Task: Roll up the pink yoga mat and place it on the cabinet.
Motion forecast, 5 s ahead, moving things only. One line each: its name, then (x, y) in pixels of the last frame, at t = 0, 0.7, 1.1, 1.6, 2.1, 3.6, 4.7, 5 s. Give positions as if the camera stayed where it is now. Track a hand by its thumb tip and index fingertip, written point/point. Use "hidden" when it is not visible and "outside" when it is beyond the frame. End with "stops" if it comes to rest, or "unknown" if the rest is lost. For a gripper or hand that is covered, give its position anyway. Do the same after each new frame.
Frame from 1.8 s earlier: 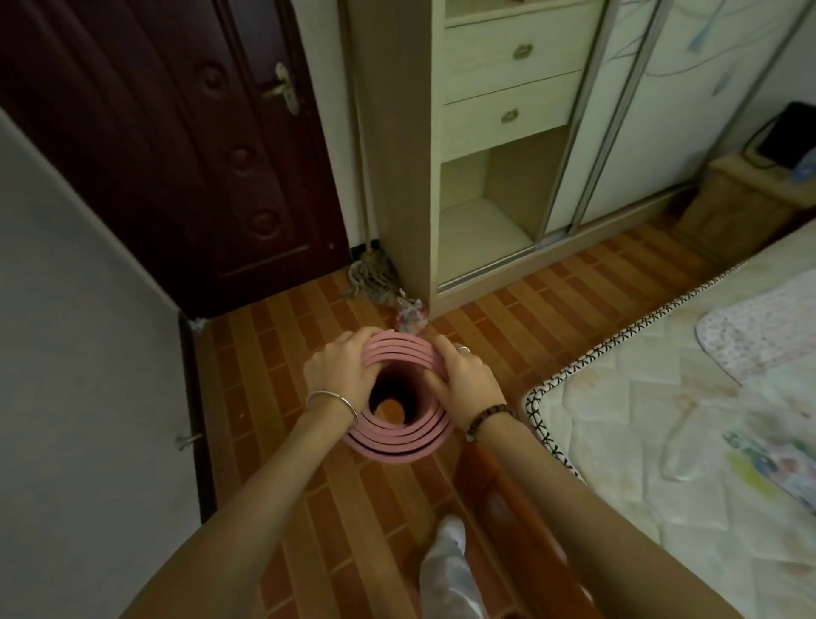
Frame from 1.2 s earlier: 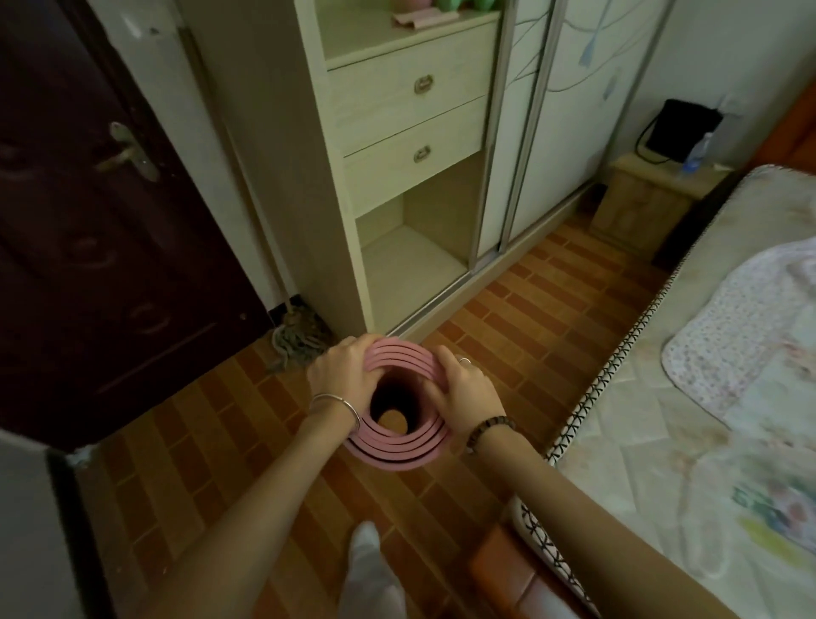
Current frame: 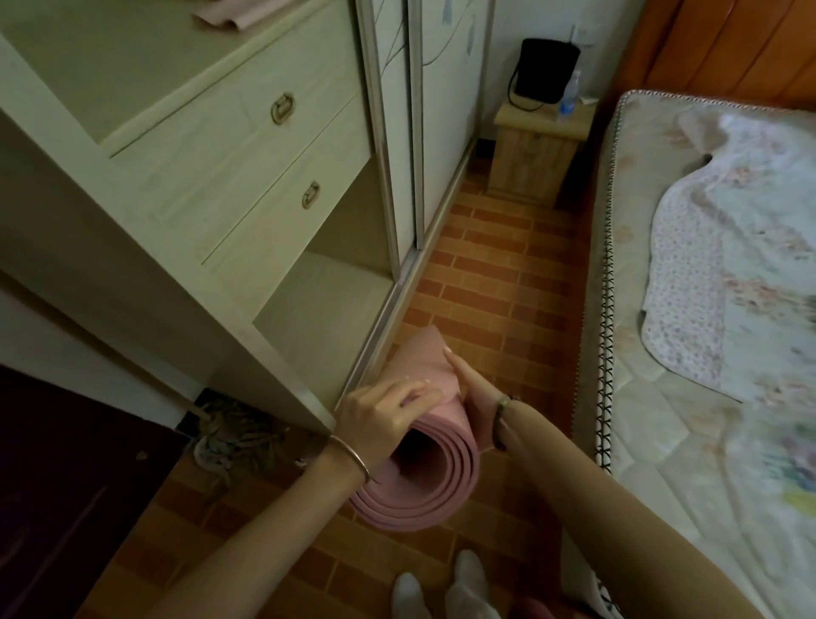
pink yoga mat: (422, 428) (439, 390) (452, 375) (478, 312) (456, 157) outside outside outside
left hand: (409, 391)/(440, 386) (446, 438)/(446, 404) (435, 365)/(409, 363) (463, 317)/(437, 322) (440, 180)/(394, 196) outside outside outside
right hand: (438, 350)/(437, 411) (443, 382)/(471, 395) (466, 422)/(493, 391) (509, 401)/(524, 343) (504, 267)/(518, 192) outside (244, 10)/outside outside

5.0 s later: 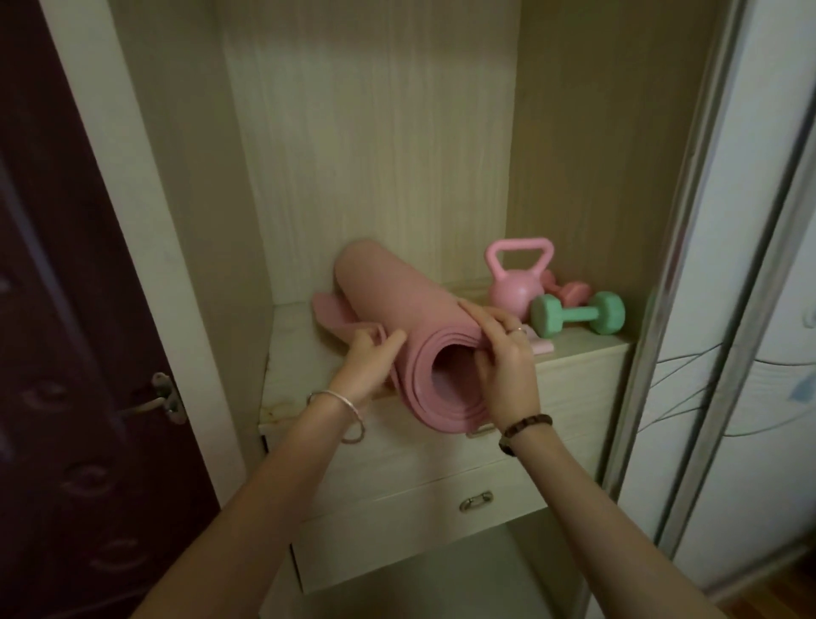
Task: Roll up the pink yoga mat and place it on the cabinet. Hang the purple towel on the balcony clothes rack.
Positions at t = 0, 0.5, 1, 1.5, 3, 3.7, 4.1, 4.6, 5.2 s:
left hand: (403, 333)/(397, 345) (397, 334)/(373, 332) (420, 326)/(384, 315) (428, 359)/(414, 330) outside unknown
right hand: (484, 349)/(467, 299) (461, 343)/(427, 326) (472, 358)/(442, 314) (483, 378)/(505, 327) outside unknown

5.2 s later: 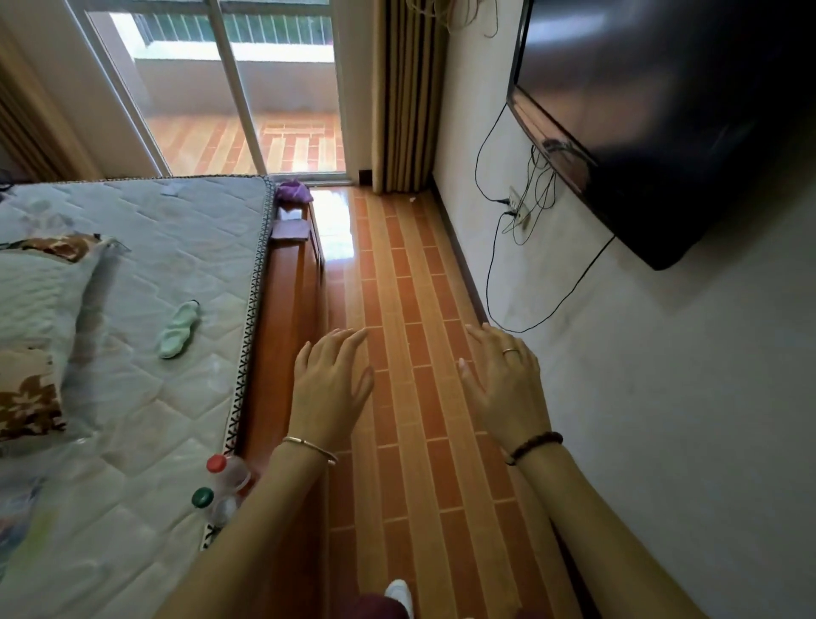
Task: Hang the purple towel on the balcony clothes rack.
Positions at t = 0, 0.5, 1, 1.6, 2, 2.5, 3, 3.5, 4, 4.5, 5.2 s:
purple towel: (293, 193) (293, 193) (293, 193) (293, 193) (293, 193) (293, 193) (293, 193) (293, 193) (292, 189) (277, 119) (236, 50)
left hand: (368, 366)/(364, 334) (371, 214)/(364, 193) (359, 148)/(354, 137) (324, 103)/(321, 89) (319, 87)/(314, 75) (299, 99)/(291, 90) (287, 131)/(279, 126) (303, 181)/(289, 178) (290, 190)/(287, 187) (274, 109)/(272, 111) (230, 29)/(227, 34)
right hand: (463, 359)/(471, 325) (455, 213)/(458, 193) (419, 145)/(418, 132) (374, 88)/(373, 80) (362, 74)/(359, 65) (329, 80)/(322, 74) (297, 95)/(289, 92) (303, 139)/(295, 138) (303, 151)/(295, 150) (289, 91)/(281, 89) (254, 23)/(246, 17)

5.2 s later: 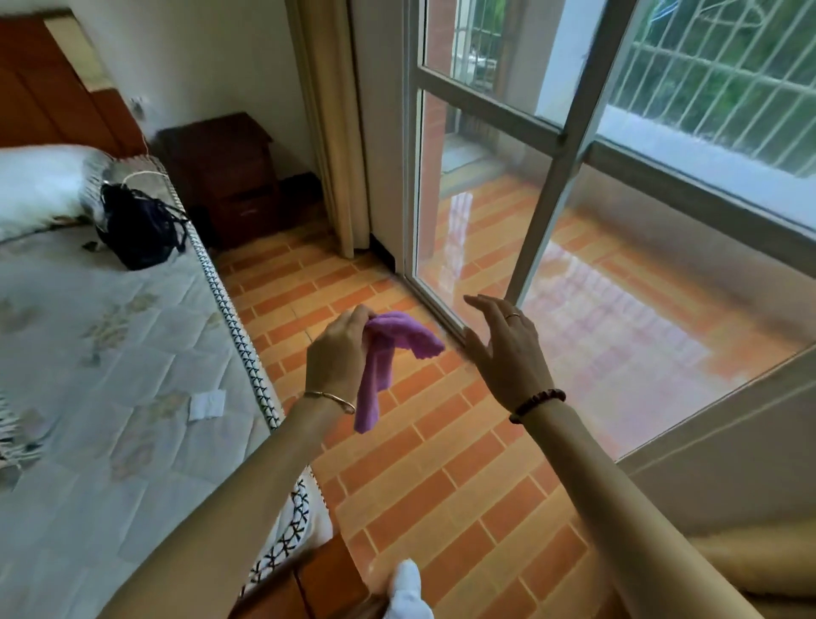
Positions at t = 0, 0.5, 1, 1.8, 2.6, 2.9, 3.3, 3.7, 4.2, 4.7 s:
purple towel: (386, 345) (387, 250) (370, 176) (332, 109) (363, 81) (374, 89) (379, 92) (383, 88) (392, 94) (437, 110)
sliding glass door panel: (491, 115) (491, 115) (491, 115) (491, 115) (491, 115) (482, 116) (484, 110) (481, 105) (492, 104) (544, 115)
left hand: (373, 322)/(371, 318) (372, 219)/(375, 220) (359, 146)/(362, 149) (321, 80)/(323, 82) (356, 54)/(358, 56) (367, 63)/(368, 61) (370, 64)/(375, 62) (375, 60)/(378, 57) (386, 65)/(389, 64) (433, 76)/(438, 76)
right hand: (466, 331)/(470, 300) (457, 224)/(461, 202) (434, 148)/(434, 130) (385, 87)/(386, 76) (407, 68)/(408, 62) (411, 62)/(411, 62) (410, 56)/(410, 65) (409, 62)/(409, 66) (424, 63)/(425, 71) (471, 82)/(472, 91)

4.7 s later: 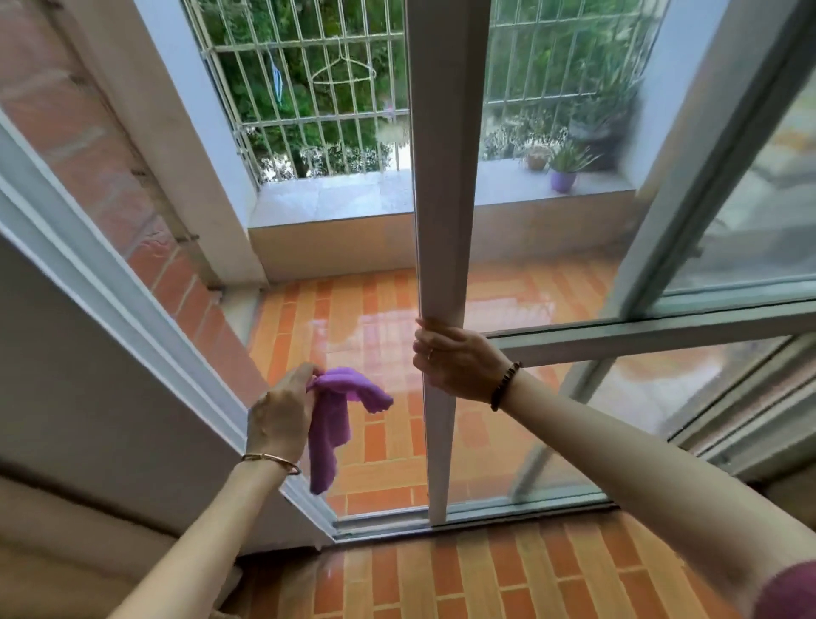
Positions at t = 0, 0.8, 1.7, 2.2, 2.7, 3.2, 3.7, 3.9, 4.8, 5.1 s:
purple towel: (337, 403) (465, 374) (410, 295) (396, 224) (402, 177) (392, 140) (373, 113) (370, 108) (355, 88) (340, 88)
sliding glass door panel: (650, 338) outside (652, 307) hidden hidden hidden hidden hidden hidden hidden
left hand: (316, 380)/(319, 371) (446, 355)/(454, 351) (388, 276)/(390, 273) (386, 223)/(382, 224) (375, 204)/(378, 202) (355, 139)/(357, 136) (343, 108)/(344, 105) (342, 101)/(343, 98) (334, 76)/(334, 72) (328, 72)/(329, 67)
right hand: (426, 350)/(430, 357) (594, 332)/(587, 334) (436, 277)/(432, 270) (403, 184)/(404, 186) (419, 141)/(419, 147) (420, 118)/(419, 120) (399, 99)/(398, 102) (394, 97)/(393, 99) (371, 92)/(368, 89) (354, 98)/(352, 93)

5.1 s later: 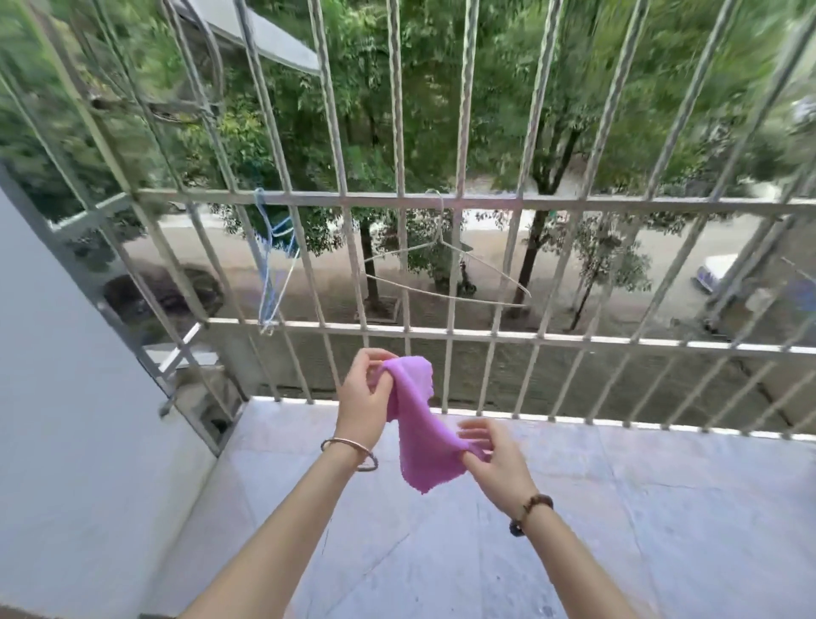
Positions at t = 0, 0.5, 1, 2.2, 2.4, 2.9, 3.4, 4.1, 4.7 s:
purple towel: (422, 428) (401, 395) (425, 368) (424, 364) (411, 361) (392, 342) (401, 330) (436, 279) (435, 303)
left hand: (388, 370)/(393, 362) (384, 352)/(391, 343) (411, 356)/(407, 322) (400, 314)/(398, 315) (411, 298)/(412, 295) (386, 279)/(385, 279) (353, 268)/(351, 269) (383, 258)/(384, 254) (399, 279)/(388, 271)
right hand: (466, 453)/(460, 433) (412, 358)/(414, 357) (426, 336)/(417, 329) (454, 343)/(454, 337) (430, 375)/(433, 369) (410, 402)/(408, 381) (472, 333)/(469, 334) (474, 291)/(482, 278) (479, 314)/(482, 283)

